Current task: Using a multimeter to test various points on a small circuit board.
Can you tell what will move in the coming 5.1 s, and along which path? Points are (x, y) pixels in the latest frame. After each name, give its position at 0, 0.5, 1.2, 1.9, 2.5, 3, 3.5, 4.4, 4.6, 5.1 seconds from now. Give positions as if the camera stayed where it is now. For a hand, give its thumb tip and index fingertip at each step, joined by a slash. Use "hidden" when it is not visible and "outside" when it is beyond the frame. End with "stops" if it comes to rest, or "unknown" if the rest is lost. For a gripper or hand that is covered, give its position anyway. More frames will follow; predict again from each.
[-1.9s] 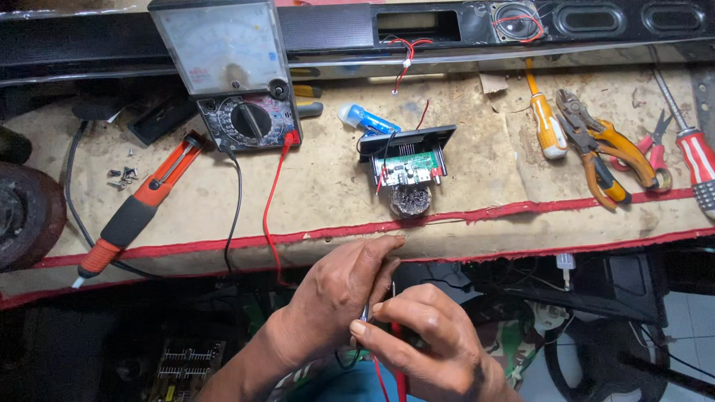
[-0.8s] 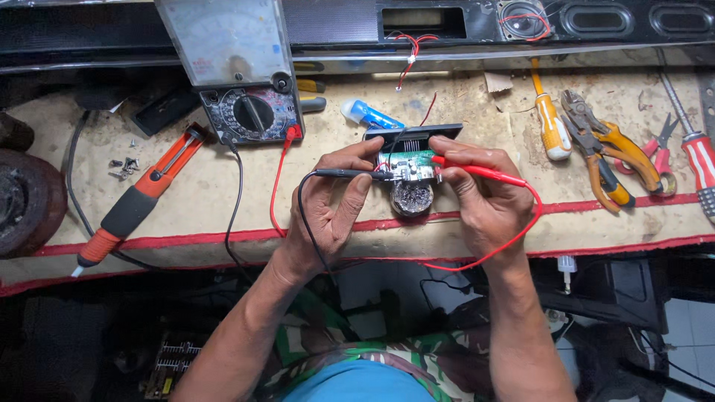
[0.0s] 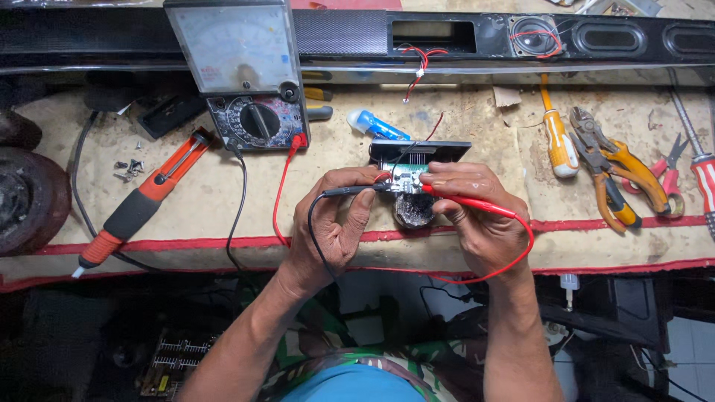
red multimeter probe: (466, 201) (462, 206) (459, 216) (457, 217) (459, 212) (460, 204) (465, 188) (454, 191) (451, 190) (454, 177)
black multimeter probe: (354, 190) (357, 196) (367, 201) (369, 207) (378, 205) stops
left hand: (372, 191)/(374, 181) (376, 196)/(375, 187) (381, 204)/(379, 194) (387, 207)/(384, 197) (400, 205)/(393, 195) stops
right hand: (430, 203)/(433, 189) (427, 205)/(431, 192) (421, 212)/(422, 200) (421, 213)/(419, 200) (425, 210)/(424, 192) (428, 206)/(433, 189) (433, 193)/(435, 185) (418, 200)/(424, 186) (417, 199)/(423, 185) (423, 189)/(423, 184)

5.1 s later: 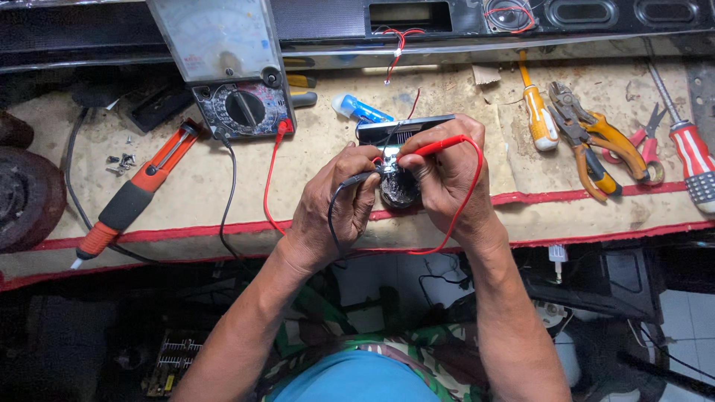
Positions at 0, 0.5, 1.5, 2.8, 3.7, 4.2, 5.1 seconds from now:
red multimeter probe: (432, 148) (433, 145) (431, 221) (324, 223) (353, 181) (358, 175) (356, 174)
black multimeter probe: (359, 179) (359, 177) (358, 236) (483, 199) (461, 156) (463, 148) (449, 163)
left hand: (381, 179)/(376, 168) (381, 177)/(376, 169) (389, 225)/(400, 209) (350, 201)/(339, 220) (383, 177)/(378, 163) stops
right hand: (403, 161)/(405, 159) (404, 161)/(404, 154) (389, 211)/(397, 190) (469, 183)/(472, 185) (442, 157)/(443, 148) (449, 150)/(445, 141) (433, 173)/(430, 155)

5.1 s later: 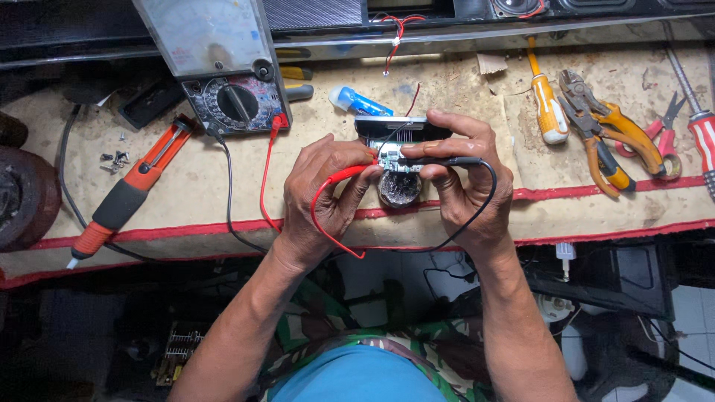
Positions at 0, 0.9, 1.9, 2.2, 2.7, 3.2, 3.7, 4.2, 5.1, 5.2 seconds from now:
black multimeter probe: (449, 162) (444, 166) (436, 142) stops
right hand: (432, 172)/(429, 153) (420, 179)/(420, 159) (412, 155)/(407, 139) (410, 155)/(407, 142) (409, 156)/(407, 147) stops

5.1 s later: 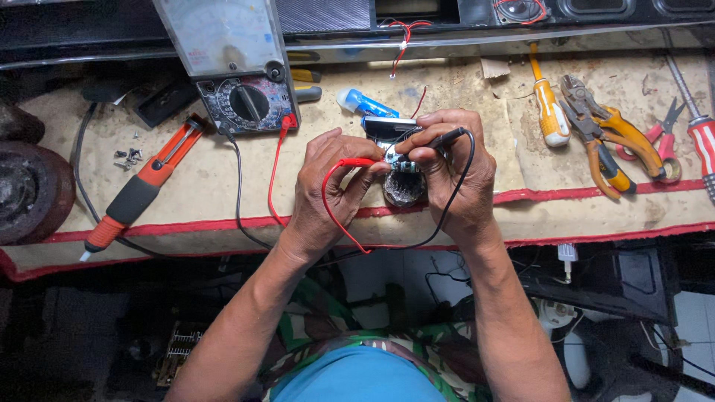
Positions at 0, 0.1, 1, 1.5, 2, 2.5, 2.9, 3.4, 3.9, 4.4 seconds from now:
black multimeter probe: (442, 138) (443, 138) (444, 139) (445, 139) (445, 139) (446, 138) (446, 138) (470, 137) (470, 136) (565, 135)
right hand: (415, 151)/(415, 146) (415, 151)/(415, 146) (417, 151)/(416, 146) (418, 151)/(416, 145) (419, 150)/(417, 145) (419, 150)/(417, 144) (421, 151)/(418, 145) (450, 141)/(445, 136) (451, 140)/(445, 137) (547, 138)/(542, 124)

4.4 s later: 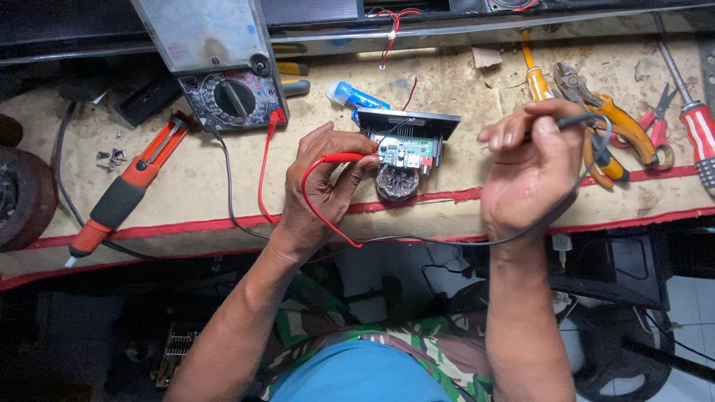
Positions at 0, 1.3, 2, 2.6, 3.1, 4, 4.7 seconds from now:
red multimeter probe: (345, 157) (344, 169) (289, 148) (335, 142) (344, 134) (347, 132) (346, 129)
black multimeter probe: (559, 124) (479, 135) (477, 140) (477, 146) (483, 159) (429, 191) (488, 203)
left hand: (373, 164)/(372, 155) (378, 166)/(373, 159) (316, 140)/(329, 140) (352, 141)/(357, 115) (368, 146)/(365, 131) (362, 139)/(358, 119) (371, 137)/(366, 123)
right hand: (541, 128)/(535, 114) (458, 126)/(453, 117) (456, 130)/(454, 130) (453, 136)/(452, 134) (445, 147)/(467, 116) (398, 184)/(404, 165) (510, 223)/(470, 164)

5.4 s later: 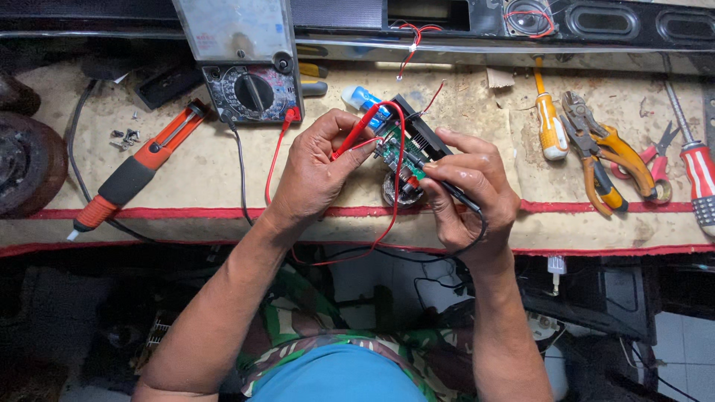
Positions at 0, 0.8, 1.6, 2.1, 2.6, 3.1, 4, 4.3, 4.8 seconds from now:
black multimeter probe: (454, 191) (452, 189) (455, 188) (454, 188) (455, 189) (466, 189) (475, 168) stops
left hand: (380, 145)/(374, 133) (377, 143)/(357, 142) (378, 143)/(359, 144) (378, 146)/(360, 146) (378, 146)/(360, 145) (378, 145)/(358, 145) (374, 142)/(361, 140) (373, 140)/(364, 132) (373, 141)/(366, 131)
right hand: (422, 180)/(427, 169) (423, 178)/(426, 169) (426, 175)/(428, 169) (426, 175)/(427, 167) (425, 177)/(427, 167) (443, 191)/(442, 172) (430, 173)/(458, 153) (429, 177)/(457, 156) (439, 173)/(462, 154)

